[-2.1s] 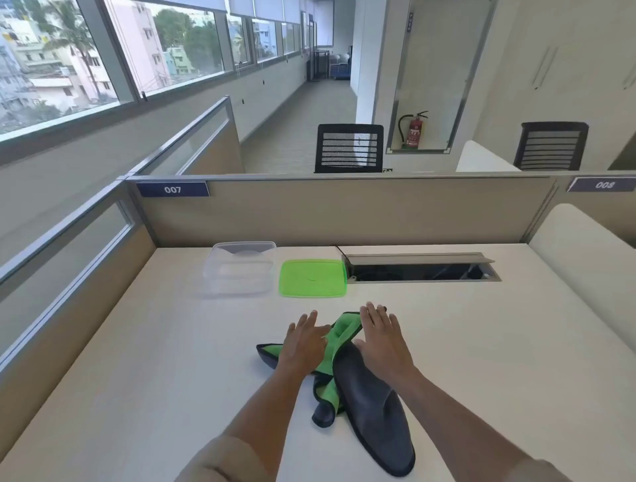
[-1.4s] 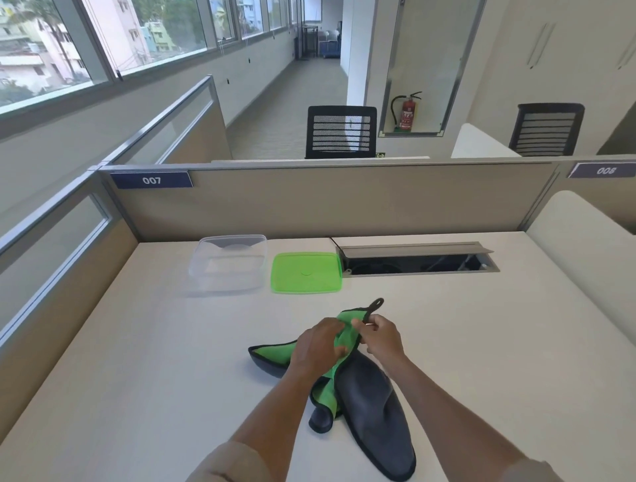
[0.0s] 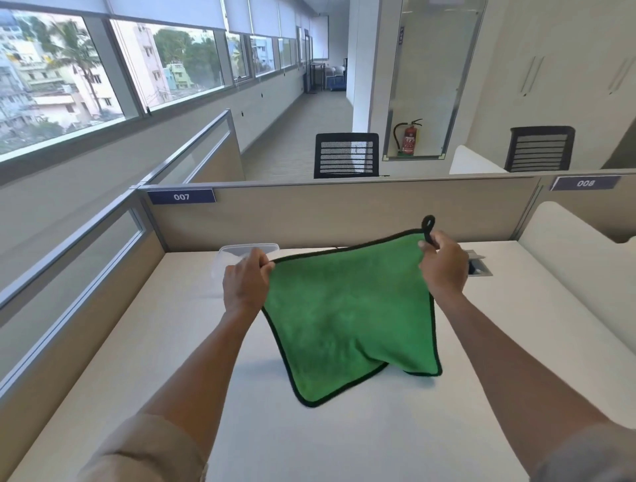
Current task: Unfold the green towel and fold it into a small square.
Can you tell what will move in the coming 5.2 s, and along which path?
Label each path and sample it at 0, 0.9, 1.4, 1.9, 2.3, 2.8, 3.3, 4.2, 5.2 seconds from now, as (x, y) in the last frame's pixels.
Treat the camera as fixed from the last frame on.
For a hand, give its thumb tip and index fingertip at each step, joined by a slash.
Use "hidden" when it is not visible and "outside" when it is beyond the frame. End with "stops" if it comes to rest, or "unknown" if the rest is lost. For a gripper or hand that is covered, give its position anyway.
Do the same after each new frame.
green and grey towel: (348, 308) (397, 326) (396, 324) (358, 286) (350, 281) (347, 355) (347, 358) (345, 351) (339, 355)
left hand: (266, 263)/(262, 267) (386, 322)/(356, 298) (317, 310)/(325, 309) (252, 251)/(264, 248) (247, 259)/(248, 260) (262, 343)/(260, 345) (264, 331)/(267, 329) (281, 320)/(277, 316) (274, 338)/(263, 343)
right hand: (427, 241)/(426, 245) (413, 237)/(418, 248) (428, 235)/(434, 246) (451, 218)/(456, 217) (450, 246)/(452, 251) (445, 354)/(450, 364) (430, 335)/(433, 341) (421, 336)/(424, 328) (267, 412)/(269, 395)

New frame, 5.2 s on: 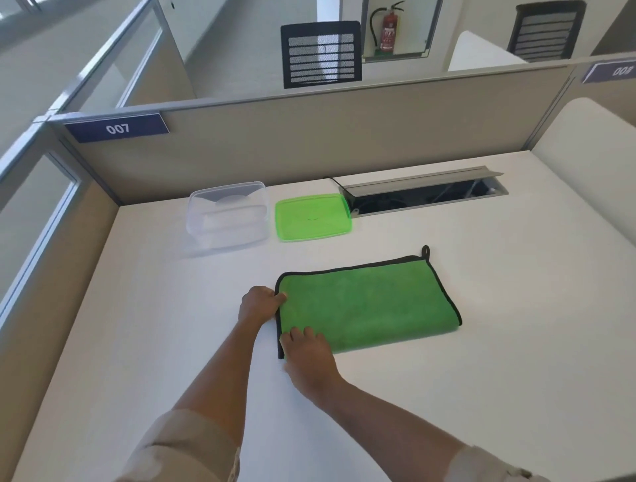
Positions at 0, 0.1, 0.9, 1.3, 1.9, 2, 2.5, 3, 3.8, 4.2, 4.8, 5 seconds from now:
green and grey towel: (364, 304) (367, 303) (376, 304) (400, 304) (412, 298) (412, 297) (408, 295) (413, 295) (403, 296) (404, 295) (403, 287) (402, 283)
left hand: (285, 295)/(274, 304) (287, 294)/(278, 303) (309, 266)/(302, 274) (363, 254)/(357, 264) (430, 252)/(420, 260) (432, 254)/(423, 262) (436, 270)/(435, 278) (418, 306)/(405, 287) (386, 337)/(383, 320) (389, 335)/(384, 319) (371, 313)/(369, 302) (365, 291)/(361, 298)
right hand: (297, 379)/(295, 362) (300, 379)/(295, 369) (328, 333)/(323, 332) (382, 321)/(378, 317) (454, 316)/(450, 315) (458, 318)/(454, 317) (464, 331)/(460, 320) (465, 327)/(447, 303) (452, 342)/(439, 318) (456, 330)/(440, 316) (440, 297)/(443, 283) (435, 275)/(442, 266)

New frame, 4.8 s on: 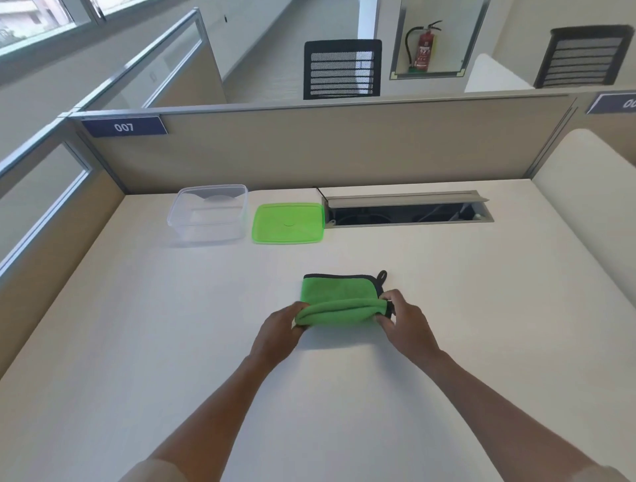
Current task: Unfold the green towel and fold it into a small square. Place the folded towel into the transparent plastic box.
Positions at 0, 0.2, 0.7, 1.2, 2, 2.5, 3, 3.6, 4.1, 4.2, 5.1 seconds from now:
green and grey towel: (343, 301) (343, 296) (340, 288) (341, 290) (340, 287) (334, 297) (312, 305) (258, 274) (216, 215) (212, 207) (209, 207)
left hand: (307, 321)/(308, 311) (305, 299)/(300, 305) (304, 276)/(297, 293) (305, 275)/(297, 288) (307, 267)/(307, 287) (298, 281)/(303, 294) (272, 288)/(277, 299) (219, 257)/(215, 265) (178, 208)/(177, 213) (174, 201)/(174, 206) (177, 198)/(176, 197)
right hand: (377, 316)/(383, 302) (376, 294)/(386, 286) (374, 266)/(383, 270) (379, 272)/(388, 282) (365, 275)/(375, 291) (363, 282)/(370, 297) (337, 295)/(343, 306) (282, 262)/(287, 274) (243, 205)/(247, 214) (236, 195)/(243, 202) (237, 197)/(239, 191)

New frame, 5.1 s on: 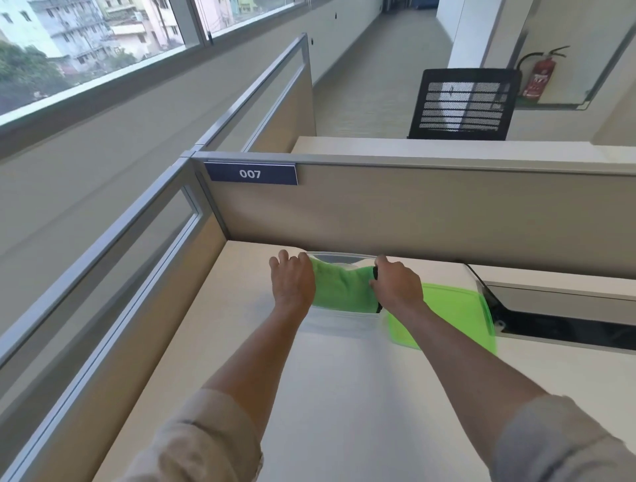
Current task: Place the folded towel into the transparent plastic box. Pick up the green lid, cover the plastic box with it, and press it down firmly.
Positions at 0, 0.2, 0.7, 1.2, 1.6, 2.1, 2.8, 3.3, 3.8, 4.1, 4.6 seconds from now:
green plastic lid: (441, 316) (441, 316) (441, 316) (441, 316) (441, 316) (441, 316) (444, 321) (469, 325) (414, 299) (365, 287) (337, 283)
left hand: (303, 272)/(301, 269) (303, 278)/(304, 268) (317, 285)/(321, 287) (314, 296)/(322, 290) (348, 304)/(363, 293) (405, 346)/(419, 332) (415, 348)/(422, 346) (427, 342)/(427, 334) (370, 311)/(355, 294) (319, 291)/(308, 273) (298, 279)/(286, 274)
right hand: (380, 280)/(382, 271) (384, 283)/(381, 265) (372, 291)/(365, 291) (371, 291)/(365, 290) (407, 287)/(390, 277) (483, 349)/(468, 330) (513, 357)/(506, 345) (546, 336)/(540, 328) (490, 292)/(500, 283) (420, 288)/(427, 267) (379, 279)/(386, 265)

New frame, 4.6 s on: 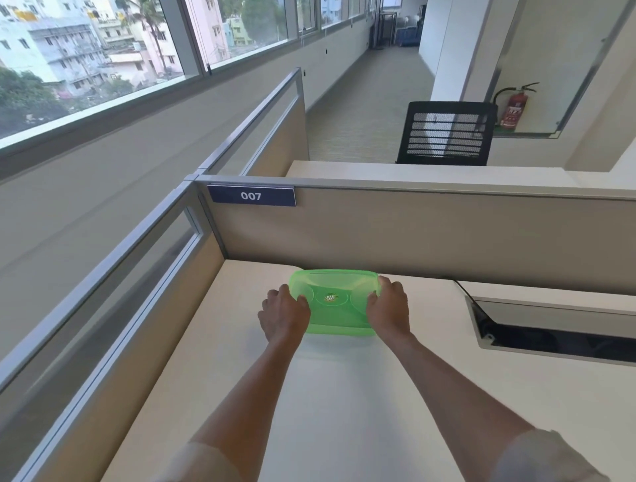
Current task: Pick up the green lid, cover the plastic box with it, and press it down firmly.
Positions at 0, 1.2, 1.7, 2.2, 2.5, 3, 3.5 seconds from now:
left hand: (297, 295)/(285, 291) (305, 296)/(295, 274) (306, 296)/(294, 273) (308, 302)/(294, 279) (310, 301)/(292, 278) (333, 305)/(322, 281) (331, 304)/(319, 280)
right hand: (374, 295)/(380, 282) (379, 297)/(385, 276) (380, 296)/(385, 275) (381, 301)/(385, 279) (375, 301)/(391, 280) (347, 303)/(360, 281) (344, 303)/(359, 282)

